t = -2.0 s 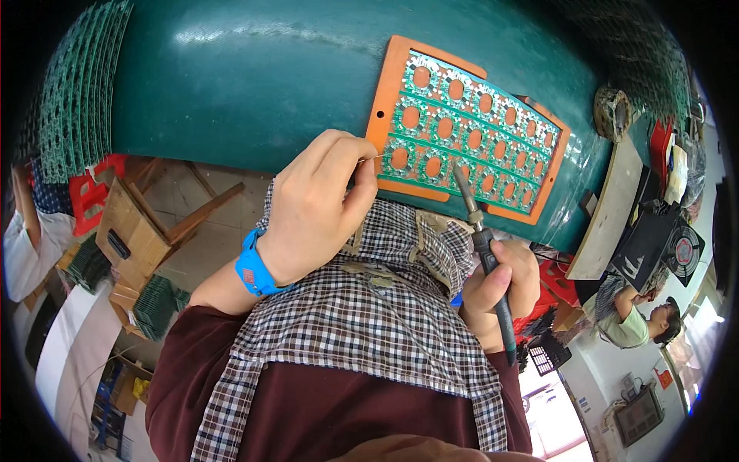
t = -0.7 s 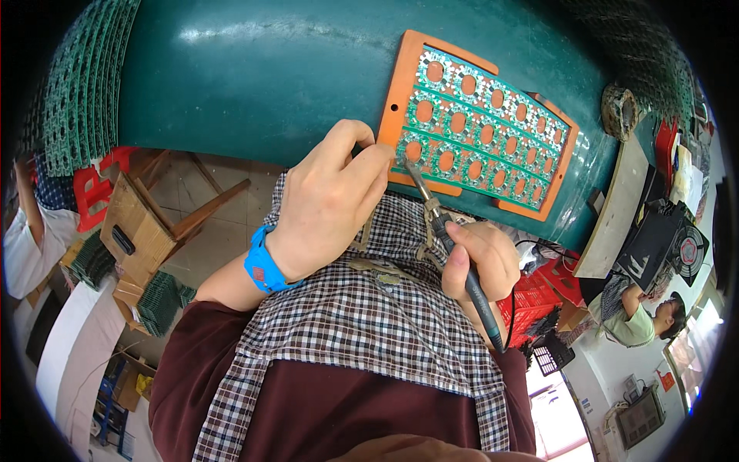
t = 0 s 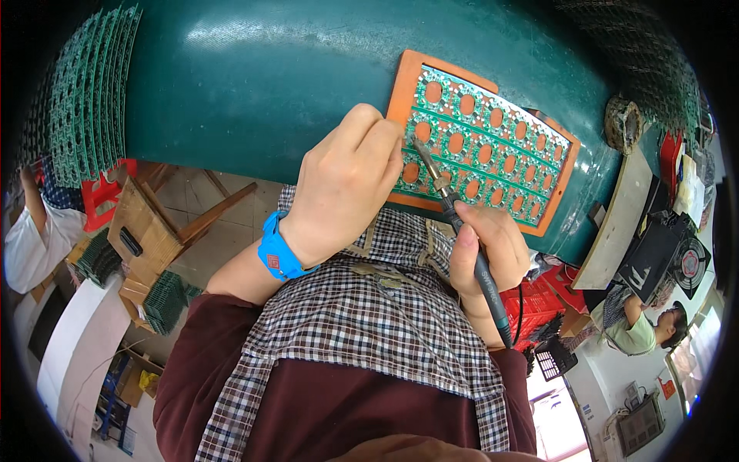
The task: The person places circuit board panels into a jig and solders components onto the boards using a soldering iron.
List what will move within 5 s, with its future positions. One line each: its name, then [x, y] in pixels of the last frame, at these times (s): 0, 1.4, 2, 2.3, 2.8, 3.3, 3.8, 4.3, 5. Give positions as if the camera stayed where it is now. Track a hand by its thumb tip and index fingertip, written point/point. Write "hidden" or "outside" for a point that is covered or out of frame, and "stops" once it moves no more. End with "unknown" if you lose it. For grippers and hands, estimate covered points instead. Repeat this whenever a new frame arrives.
soldering iron: [460, 222] [611, 226] [666, 246] [687, 255] [712, 269] [568, 186] [566, 168] [559, 164] [582, 340]
green circuit board panel: [484, 152] [476, 153] [484, 136] [466, 99] [84, 85] stops
green circuit board panel: hidden hidden hidden hidden hidden [479, 121] [461, 136] [469, 142] [460, 127]
flat grey board: [617, 219] [617, 219] [617, 219] [617, 219] [617, 219] [617, 219] [617, 219] [617, 219] [616, 238]
left hand: [393, 145]/[395, 138] [398, 130]/[385, 133] [431, 128]/[423, 108] [361, 97]/[347, 79] [74, 147]/[68, 154] [76, 174]/[86, 157] [373, 159]/[398, 132] [375, 161]/[404, 137] [298, 118]/[314, 84]
right hand: [458, 221]/[462, 204] [633, 191]/[652, 186] [681, 128]/[687, 131] [672, 98]/[677, 98] unknown

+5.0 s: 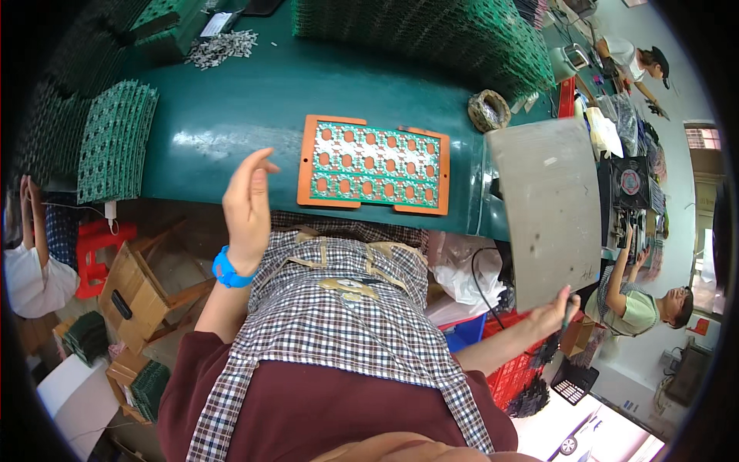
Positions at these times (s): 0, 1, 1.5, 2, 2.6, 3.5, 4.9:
soldering iron: [568, 312] [535, 226] [536, 308] [533, 278] [469, 198] [468, 207] [455, 242]
flat grey board: [550, 210] [414, 185] [522, 222] [528, 184] stops
thin solder wire: hidden hidden hidden hidden [341, 170] [335, 181] [338, 212]
left hand: [263, 166]/[271, 149] [319, 174]/[321, 143] unknown
right hand: [566, 280]/[567, 287] [509, 219]/[517, 215] [536, 288]/[545, 297] [538, 268]/[539, 258] [473, 193]/[472, 188] [471, 203]/[468, 198] [456, 235]/[454, 233]

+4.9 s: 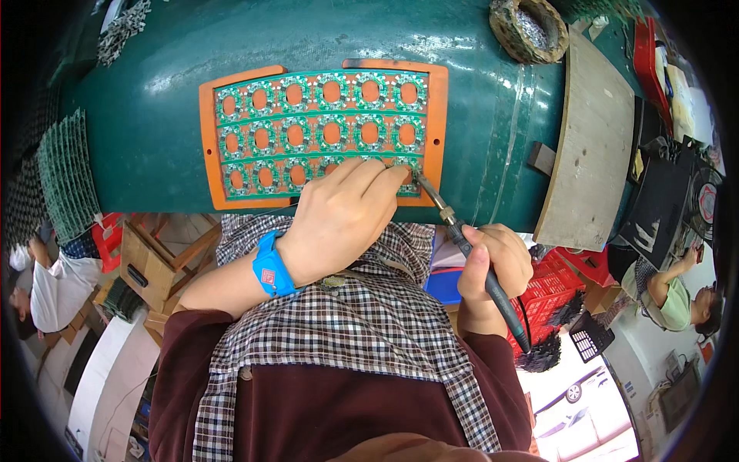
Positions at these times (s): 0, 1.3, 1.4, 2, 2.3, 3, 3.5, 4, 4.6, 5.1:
soldering iron: [469, 248] [456, 218] [456, 217] [463, 184] [469, 187] [446, 215] [451, 252] [439, 263] [434, 234] [442, 211]
thin solder wire: [289, 206] hidden hidden hidden hidden hidden hidden [359, 181] [355, 155] [356, 123]
left hand: [385, 192]/[401, 173] [370, 161]/[384, 143] [370, 162]/[384, 143] [372, 126]/[378, 108] [369, 116]/[376, 102] [357, 153]/[359, 138] [353, 179]/[362, 167] [345, 190]/[353, 179] [336, 166]/[340, 153] [336, 143]/[342, 128]
right hand: [472, 239]/[470, 232] [457, 210]/[458, 197] [457, 210]/[459, 197] [460, 170]/[463, 158] [469, 175]/[472, 160] [450, 205]/[450, 196] [457, 239]/[455, 231] [442, 253]/[442, 243] [438, 228]/[439, 216] [439, 204]/[440, 190]

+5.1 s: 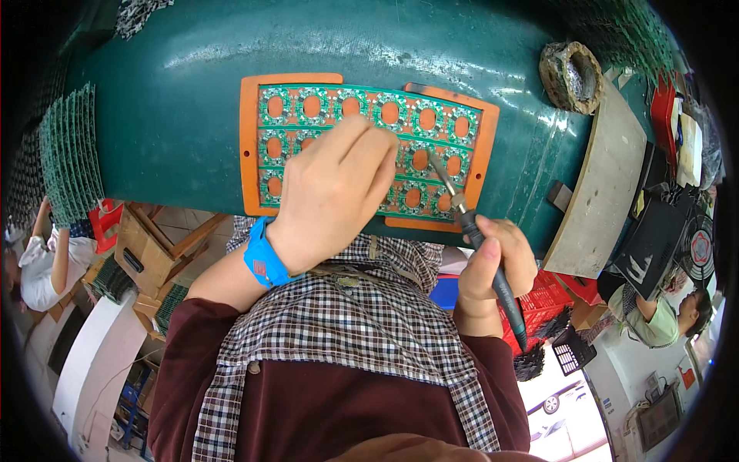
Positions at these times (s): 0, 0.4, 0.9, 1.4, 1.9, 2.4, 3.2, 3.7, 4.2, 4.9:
soldering iron: [476, 237] [468, 211] [455, 202] [449, 236] [455, 252] [438, 245] [450, 215] [437, 272] [429, 272] [443, 265]
thin solder wire: [406, 143] hidden hidden hidden hidden hidden hidden [376, 185] [373, 197] hidden
left hand: [383, 159]/[394, 147] [393, 138]/[401, 127] [384, 128]/[384, 120] [375, 167]/[379, 158] [372, 164]/[371, 157] [362, 168]/[367, 161] [366, 137]/[366, 129] [355, 198]/[362, 189] [359, 210]/[363, 197] [376, 195]/[390, 184]
right hand: [474, 231]/[476, 217] [468, 202]/[473, 189] [455, 195]/[459, 183] [450, 226]/[451, 217] [458, 244]/[460, 233] [432, 229]/[436, 220] [449, 204]/[452, 194] [443, 267]/[443, 257] [430, 265]/[431, 256] [447, 256]/[450, 247]

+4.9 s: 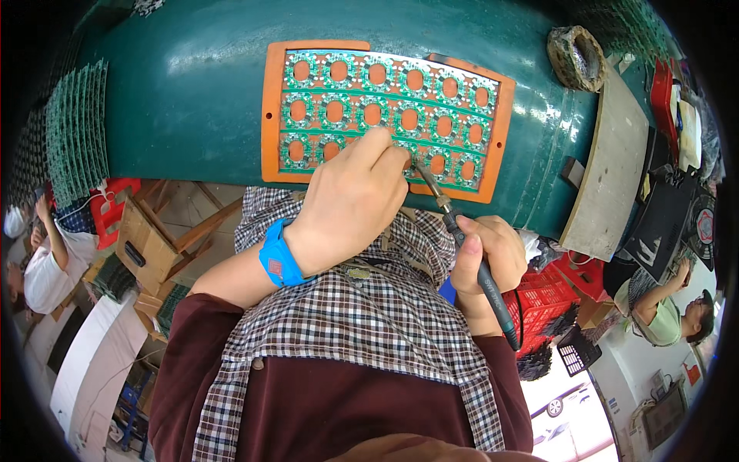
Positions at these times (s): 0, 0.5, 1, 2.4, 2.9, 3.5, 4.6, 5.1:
soldering iron: [460, 239] [474, 252] [469, 245] [461, 221] [460, 248] [449, 253] [426, 242] [437, 213]
thin solder wire: hidden hidden hidden hidden hidden hidden [371, 165] [374, 130]
left hand: [389, 169]/[404, 157] [131, 90]/[134, 73] [135, 15]/[131, 6] [370, 148]/[376, 135] [365, 168]/[374, 157] [358, 165]/[365, 153] [354, 171]/[358, 159] [358, 140]/[358, 127]
right hand: [463, 229]/[466, 221] [487, 256]/[483, 242] [477, 265]/[479, 239] [469, 215]/[471, 205] [464, 239]/[463, 229] [454, 242]/[456, 233] [430, 238]/[433, 229] [442, 208]/[445, 194]

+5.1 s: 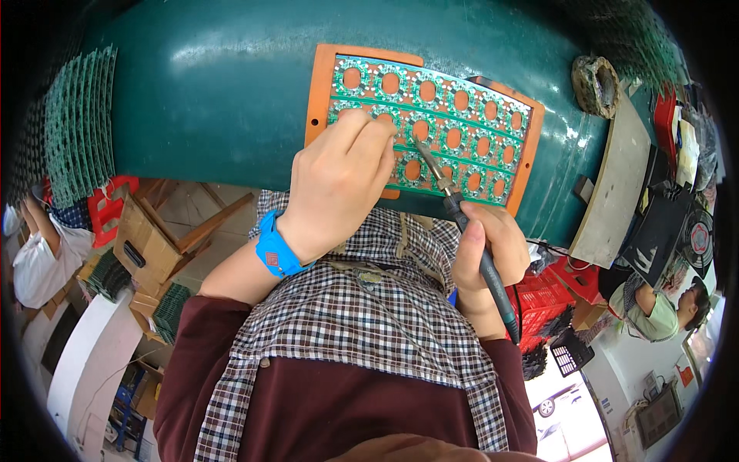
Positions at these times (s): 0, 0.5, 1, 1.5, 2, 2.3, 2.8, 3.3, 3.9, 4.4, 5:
soldering iron: [462, 222] [476, 216] [467, 184] [470, 185] [460, 224] [463, 224] [468, 252] [461, 259] [466, 237] [461, 219] [470, 192]
left hand: [385, 146]/[388, 133] [382, 135]/[387, 125] [391, 111]/[397, 99] [390, 112]/[401, 103] [389, 148]/[395, 138] [376, 142]/[385, 129] [377, 174]/[385, 161] [375, 178]/[382, 169] [381, 163]/[385, 154] [388, 147]/[391, 140] [397, 118]/[400, 108]
right hand: [467, 216]/[469, 203] [475, 206]/[478, 195] [466, 178]/[472, 164] [468, 186]/[476, 171] [463, 216]/[463, 206] [460, 214]/[466, 204] [474, 243]/[476, 232] [462, 250]/[464, 240] [466, 232]/[469, 222] [461, 213]/[465, 200] [470, 187]/[474, 174]

